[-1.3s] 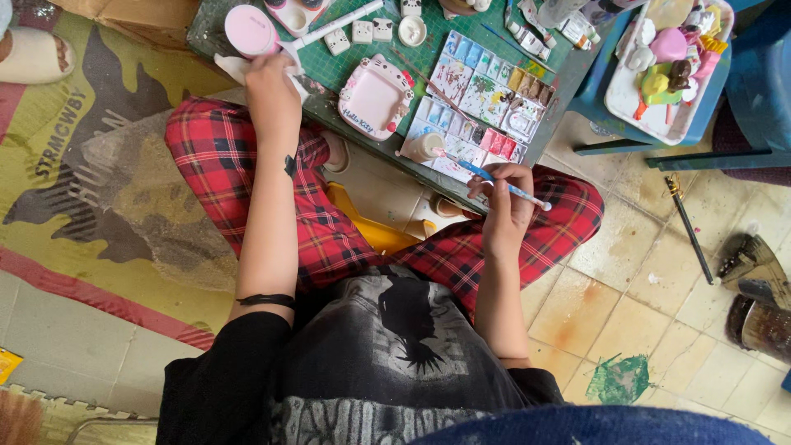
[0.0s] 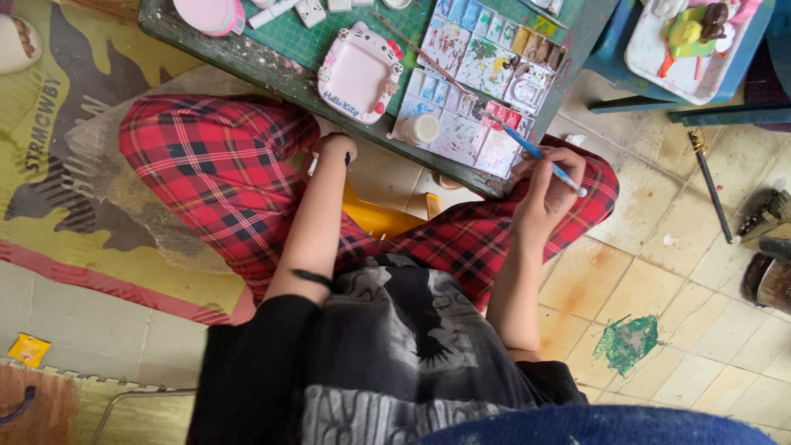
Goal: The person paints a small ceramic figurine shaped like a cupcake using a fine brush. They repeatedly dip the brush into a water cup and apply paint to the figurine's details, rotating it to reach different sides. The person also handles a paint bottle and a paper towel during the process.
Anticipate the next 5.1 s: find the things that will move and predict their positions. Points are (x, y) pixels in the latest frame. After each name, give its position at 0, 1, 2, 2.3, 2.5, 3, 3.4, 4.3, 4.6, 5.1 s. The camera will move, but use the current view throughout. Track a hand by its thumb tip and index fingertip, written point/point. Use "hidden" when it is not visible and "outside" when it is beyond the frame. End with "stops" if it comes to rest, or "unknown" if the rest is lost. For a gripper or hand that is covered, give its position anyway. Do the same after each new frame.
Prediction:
blue-handled paintbrush: (534, 150) outside outside outside outside outside (612, 140) (540, 196) (538, 175) (555, 180)
white paper towel: hidden (194, 41) (209, 9) (223, 14) (222, 8) (233, 15) (196, 7) stops
small white paint jar: (420, 129) (420, 129) (420, 129) (420, 129) (420, 129) (420, 129) (420, 129) (436, 121) (369, 94) (410, 131)
pink round container: (209, 12) (209, 12) outside outside outside stops
left hand: (344, 153)/(342, 144) (241, 66)/(219, 35) outside outside outside outside (399, 100)/(392, 48) (430, 118)/(428, 84) (382, 88)/(350, 38) (415, 118)/(393, 92)
right hand: (547, 159)/(551, 155) (266, 5)/outside outside outside outside (322, 5)/outside (623, 169)/(612, 144) (556, 207)/(567, 209) (565, 190)/(564, 189) (578, 192)/(580, 190)

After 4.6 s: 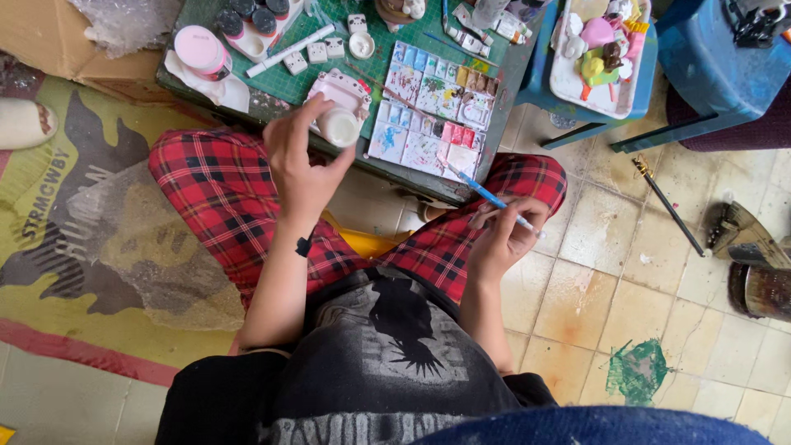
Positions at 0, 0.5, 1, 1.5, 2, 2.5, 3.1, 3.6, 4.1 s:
blue-handled paintbrush: (489, 197) (504, 200) (492, 207) (480, 155) (445, 170) (451, 178) (444, 164) (285, 122) (275, 130)
small white paint jar: (337, 125) (372, 144) (365, 121) (254, 96) (267, 101) stops
left hand: (352, 138)/(323, 98) (380, 158)/(359, 133) (372, 129)/(339, 132) (288, 104)/(238, 92) (291, 112)/(248, 88) (288, 112)/(244, 82) (270, 121)/(231, 86) (235, 86)/(232, 85) (248, 107)/(227, 100)
right hand: (513, 205)/(513, 205) (525, 206)/(527, 206) (516, 221)/(521, 215) (491, 168)/(496, 172) (457, 184)/(457, 185) (461, 194)/(462, 193) (455, 180)/(454, 179) (307, 142)/(308, 132) (287, 147)/(287, 134)

